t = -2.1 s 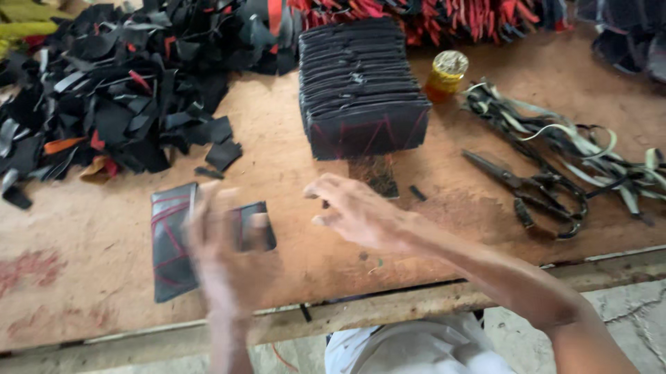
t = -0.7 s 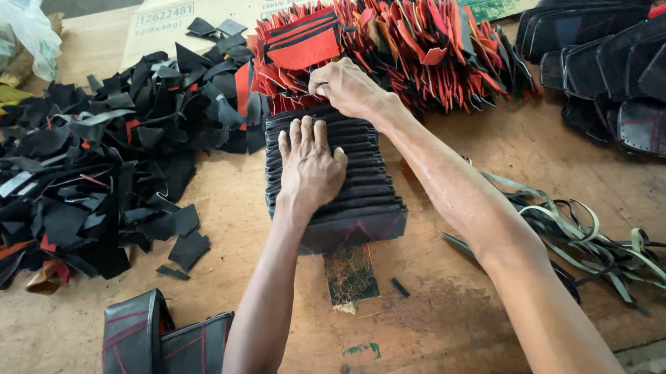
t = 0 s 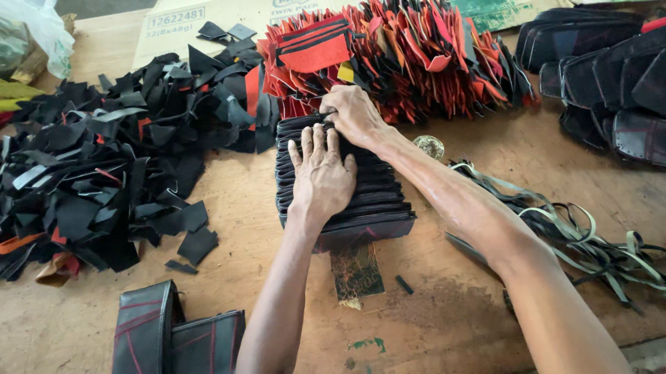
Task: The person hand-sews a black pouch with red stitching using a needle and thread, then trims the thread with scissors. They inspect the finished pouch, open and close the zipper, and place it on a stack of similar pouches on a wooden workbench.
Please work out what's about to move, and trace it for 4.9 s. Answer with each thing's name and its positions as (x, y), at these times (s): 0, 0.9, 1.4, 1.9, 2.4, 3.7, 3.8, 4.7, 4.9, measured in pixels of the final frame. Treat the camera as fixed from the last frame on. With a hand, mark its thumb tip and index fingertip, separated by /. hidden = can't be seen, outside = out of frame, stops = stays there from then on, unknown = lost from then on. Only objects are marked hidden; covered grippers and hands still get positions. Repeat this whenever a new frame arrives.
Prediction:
black zip pouch with red stitching: (310, 121) (324, 121) (414, 284) (414, 284) (414, 284) (448, 289) (436, 288) outside outside
small amber jar with yellow rim: (427, 151) (427, 151) (427, 151) (419, 97) (334, 113) (331, 118) stops
left hand: (351, 158)/(329, 127) (346, 173)/(345, 158) (357, 155)/(335, 127) (357, 158)/(333, 129) (356, 159)/(331, 128) (444, 285)/(436, 269) (424, 294)/(422, 264) (392, 372)/(385, 357) (387, 367)/(387, 354)
right hand: (331, 115)/(326, 110) (386, 117)/(396, 105) (431, 210)/(426, 197) (416, 110)/(420, 83) (324, 125)/(320, 110) (456, 293)/(446, 245) (463, 296)/(458, 254) (408, 357)/(400, 344) (406, 353)/(409, 346)

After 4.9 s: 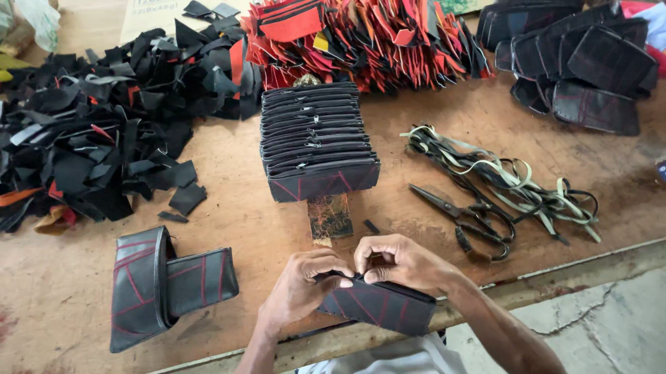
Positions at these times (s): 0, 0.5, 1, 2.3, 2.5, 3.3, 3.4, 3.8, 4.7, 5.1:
black zip pouch with red stitching: (379, 302) (368, 249) (384, 261) (361, 298) (359, 305) (364, 304) (363, 304) (364, 296) (361, 294) (362, 290)
left hand: (349, 284)/(349, 273) (326, 247)/(321, 243) (353, 289)/(354, 269) (360, 284)/(363, 266) (357, 292)/(358, 276) (353, 293)/(354, 285) (352, 291)/(354, 284) (353, 288)/(356, 284) (354, 291)/(347, 292) (357, 292)/(354, 290)
right hand: (366, 277)/(368, 270) (375, 258)/(370, 237) (369, 252)/(365, 253) (381, 277)/(366, 260) (375, 297)/(364, 274) (376, 284)/(367, 278) (379, 285)/(370, 279) (370, 263)/(364, 270) (373, 293)/(377, 286) (376, 294)/(379, 287)

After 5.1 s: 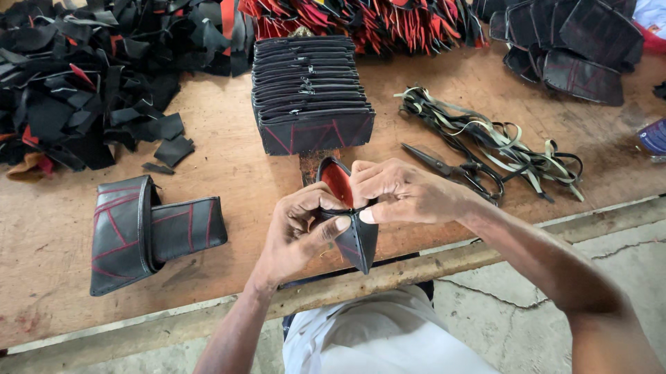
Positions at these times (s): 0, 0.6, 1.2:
left hand: (347, 223)/(344, 222) (337, 219)/(334, 209) (334, 230)/(323, 197)
right hand: (366, 223)/(367, 219) (353, 214)/(367, 213) (349, 223)/(347, 211)

